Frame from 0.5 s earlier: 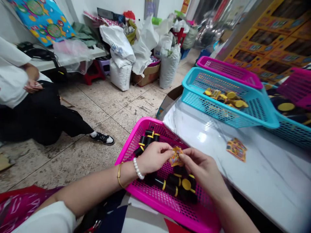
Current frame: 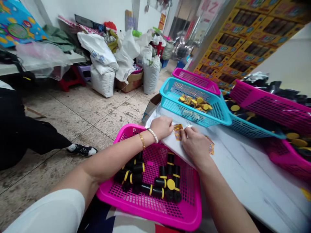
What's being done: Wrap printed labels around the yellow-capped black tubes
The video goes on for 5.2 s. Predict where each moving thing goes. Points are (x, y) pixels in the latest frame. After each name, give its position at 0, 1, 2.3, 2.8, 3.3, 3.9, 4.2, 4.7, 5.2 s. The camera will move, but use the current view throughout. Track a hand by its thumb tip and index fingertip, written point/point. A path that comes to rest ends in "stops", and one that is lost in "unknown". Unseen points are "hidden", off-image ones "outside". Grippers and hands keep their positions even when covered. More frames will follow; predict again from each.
printed yellow label sleeve: (178, 131) (154, 148) (143, 157) (142, 157) (144, 156) (142, 158) (145, 156) (144, 156) (131, 152)
left hand: (175, 124)/(172, 127) (156, 138)/(153, 135) (140, 159)/(141, 159) (138, 158)/(139, 157) (139, 158)/(137, 155) (140, 159)/(134, 156) (142, 157)/(138, 155) (141, 160)/(138, 156) (133, 152)/(134, 153)
right hand: (183, 129)/(185, 133) (158, 145)/(158, 155) (143, 163)/(143, 166) (141, 162)/(141, 165) (144, 161)/(143, 164) (142, 166)/(143, 168) (145, 161)/(146, 160) (145, 161)/(146, 158) (147, 166)/(146, 160)

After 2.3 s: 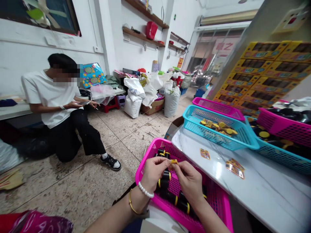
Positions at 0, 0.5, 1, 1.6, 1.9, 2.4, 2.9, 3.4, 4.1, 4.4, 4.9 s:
printed yellow label sleeve: (173, 162) (173, 162) (174, 162) (172, 165) (174, 164) (173, 164) (163, 159) (164, 161) (168, 165) (168, 167) (170, 168)
yellow-capped black tube: hidden hidden hidden hidden hidden hidden (165, 176) (167, 176) (177, 168) stops
left hand: (173, 160)/(172, 163) (172, 159)/(170, 163) (171, 160)/(168, 161) (171, 162)/(165, 162) (172, 163)/(167, 163) (172, 165)/(168, 164) (165, 158)/(165, 161) (165, 160)/(164, 161) (168, 163)/(167, 164) stops
right hand: (174, 166)/(173, 170) (172, 166)/(171, 170) (173, 167)/(172, 171) (172, 171)/(172, 174) (174, 168)/(174, 169) (174, 167)/(174, 168) (175, 175)/(173, 172) (168, 179)/(166, 171) (176, 171)/(175, 165) (177, 171)/(174, 163) (175, 173)/(173, 165)

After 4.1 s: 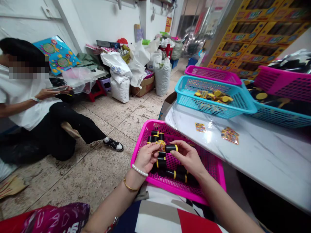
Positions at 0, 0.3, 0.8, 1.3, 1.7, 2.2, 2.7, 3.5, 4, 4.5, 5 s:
printed yellow label sleeve: (162, 146) (162, 148) (164, 149) (161, 150) (163, 151) (167, 152) (172, 143) hidden hidden hidden hidden
yellow-capped black tube: (171, 148) (171, 149) (171, 150) (167, 151) (166, 152) (169, 153) (174, 145) hidden hidden hidden hidden
printed yellow label sleeve: (200, 127) (200, 127) (200, 127) (200, 127) (200, 127) (200, 127) (200, 127) (190, 133) (167, 148) (161, 145) (166, 133)
left hand: (161, 145)/(161, 145) (162, 145)/(162, 146) (163, 145)/(162, 146) (168, 151)/(166, 148) (167, 150)/(166, 147) (165, 146)/(165, 149) (167, 145)/(169, 151) (169, 149)/(170, 153) (166, 148)/(166, 147) (160, 143)/(159, 143) (167, 134)/(165, 132)
right hand: (171, 151)/(170, 145) (171, 150)/(168, 142) (170, 153)/(167, 145) (169, 156)/(166, 142) (170, 155)/(169, 149) (171, 155)/(169, 146) (179, 146)/(177, 142) (193, 129)/(193, 131) (172, 150)/(167, 147) (164, 153)/(162, 150) (167, 156)/(164, 151)

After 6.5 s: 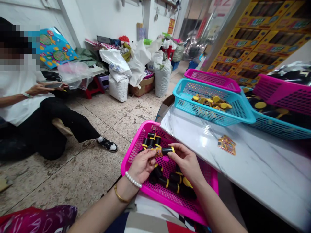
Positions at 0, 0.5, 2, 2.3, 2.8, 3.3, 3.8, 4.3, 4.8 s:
printed yellow label sleeve: (158, 151) (160, 151) (163, 160) (171, 146) hidden hidden hidden hidden hidden
yellow-capped black tube: (168, 151) (168, 152) (165, 162) (173, 148) hidden hidden hidden hidden hidden
printed yellow label sleeve: hidden hidden hidden hidden (225, 141) (226, 140) (161, 155) (164, 154) (161, 154)
left hand: (158, 151)/(157, 150) (156, 149)/(157, 150) (163, 152)/(161, 160) (163, 152)/(165, 157) (178, 214)/(180, 218) (175, 168)/(177, 173) (159, 152)/(159, 154) (157, 151)/(158, 156) (158, 151)/(158, 153)
right hand: (168, 152)/(169, 146) (166, 155)/(170, 149) (166, 163)/(165, 157) (178, 150)/(176, 146) (230, 138)/(229, 137) (230, 144)/(229, 147) (163, 155)/(163, 148) (166, 149)/(164, 157) (164, 152)/(168, 162)

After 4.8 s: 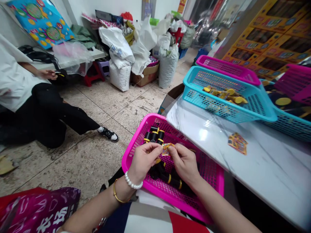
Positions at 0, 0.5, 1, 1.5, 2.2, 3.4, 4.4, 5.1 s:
printed yellow label sleeve: (166, 150) (165, 148) (159, 145) (162, 146) (163, 148) (173, 148) (255, 76) hidden
yellow-capped black tube: hidden hidden (165, 160) (173, 147) (171, 148) (176, 150) (257, 75) hidden
left hand: (164, 146)/(163, 149) (166, 150)/(162, 149) (158, 142)/(156, 144) (162, 144)/(159, 146) (162, 146)/(160, 146) (179, 147)/(175, 146) (188, 188)/(186, 183) (189, 198)/(192, 200)
right hand: (170, 147)/(173, 158) (168, 148)/(168, 157) (165, 163)/(159, 155) (176, 148)/(174, 141) (173, 149)/(173, 144) (180, 148)/(175, 142) (280, 87)/(271, 81) (242, 142)/(241, 145)

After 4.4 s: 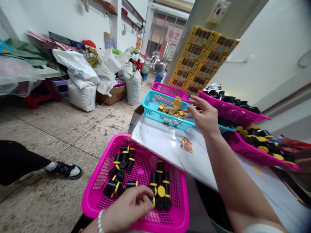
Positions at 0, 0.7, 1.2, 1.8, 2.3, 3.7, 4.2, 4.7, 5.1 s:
printed yellow label sleeve: hidden (185, 144) (147, 158) (135, 167) (135, 167) (134, 165) (124, 168) (128, 167) (129, 168)
yellow-capped black tube: hidden hidden hidden hidden hidden hidden (131, 188) (139, 168) (140, 170)
left hand: (154, 205)/(154, 200) (157, 215)/(161, 216) (145, 176)/(140, 161) (127, 165)/(128, 165) (129, 167)/(130, 169) (130, 168)/(130, 167) (123, 165)/(124, 164) (126, 163)/(126, 165) (129, 165)/(127, 168)
right hand: (187, 110)/(185, 106) (187, 146)/(187, 148) (152, 160)/(152, 165) (136, 161)/(140, 170) (138, 164)/(139, 171) (135, 171)/(135, 173) (131, 188)/(128, 182) (141, 171)/(136, 159) (140, 173)/(133, 160)

